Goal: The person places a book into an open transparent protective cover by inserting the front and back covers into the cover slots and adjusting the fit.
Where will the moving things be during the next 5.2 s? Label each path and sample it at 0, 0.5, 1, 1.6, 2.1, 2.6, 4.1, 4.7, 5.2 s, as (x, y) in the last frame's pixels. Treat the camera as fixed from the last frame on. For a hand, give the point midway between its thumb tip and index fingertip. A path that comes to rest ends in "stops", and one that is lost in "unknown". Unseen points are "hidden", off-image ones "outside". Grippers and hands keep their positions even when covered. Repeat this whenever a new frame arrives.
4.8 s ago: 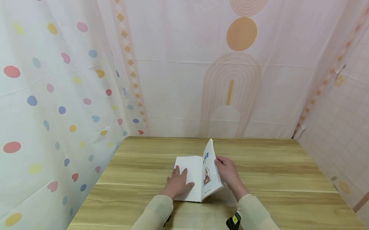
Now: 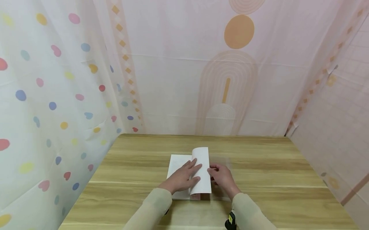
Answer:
transparent book cover: (214, 187) (214, 187) (214, 187) (214, 187) (214, 187) (214, 187) (218, 176) stops
left hand: (192, 170) (191, 170) (191, 172) (194, 175) (195, 176) (196, 176) (200, 177) (196, 172) (194, 173)
right hand: (199, 167) (205, 166) (205, 171) (207, 173) (208, 173) (208, 173) (205, 175) stops

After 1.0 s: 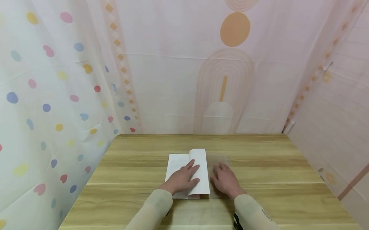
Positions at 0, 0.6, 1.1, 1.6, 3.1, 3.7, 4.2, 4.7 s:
transparent book cover: (212, 178) (212, 178) (212, 178) (212, 178) (216, 175) stops
left hand: (190, 171) (193, 174) (194, 175) (195, 176) (199, 176) (195, 172) stops

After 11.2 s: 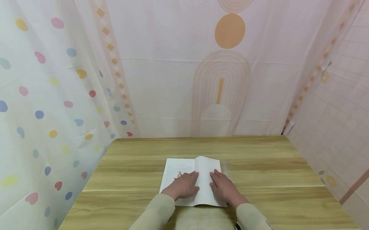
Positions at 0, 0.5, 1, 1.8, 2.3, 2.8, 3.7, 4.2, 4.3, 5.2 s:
right hand: (202, 177) (202, 178) (201, 180) (201, 181) (200, 181) (201, 181) (201, 180) (205, 176) (208, 174) (218, 168)

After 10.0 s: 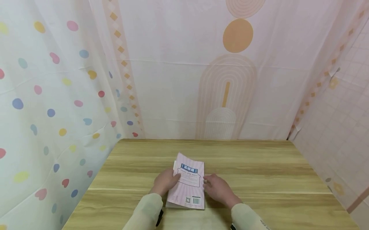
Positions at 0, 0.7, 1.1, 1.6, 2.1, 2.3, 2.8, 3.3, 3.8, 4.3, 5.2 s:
pink paperback book: (188, 183) (188, 184) (188, 184) (188, 184) (187, 184) (188, 184) (187, 183) (184, 181) (182, 179) (185, 179) (194, 174)
transparent book cover: (188, 183) (188, 184) (188, 184) (188, 184) (187, 184) (188, 184) (187, 183) (184, 181) (182, 179) (185, 179) (194, 174)
left hand: (170, 174) (168, 173) (169, 177) (178, 184) (184, 182) (189, 184) (190, 186) (187, 182) (185, 179) (184, 171) (187, 162)
right hand: (195, 181) (193, 182) (192, 183) (194, 182) (198, 178) (199, 178) (202, 176) (202, 175) (201, 176) (199, 176) (195, 172)

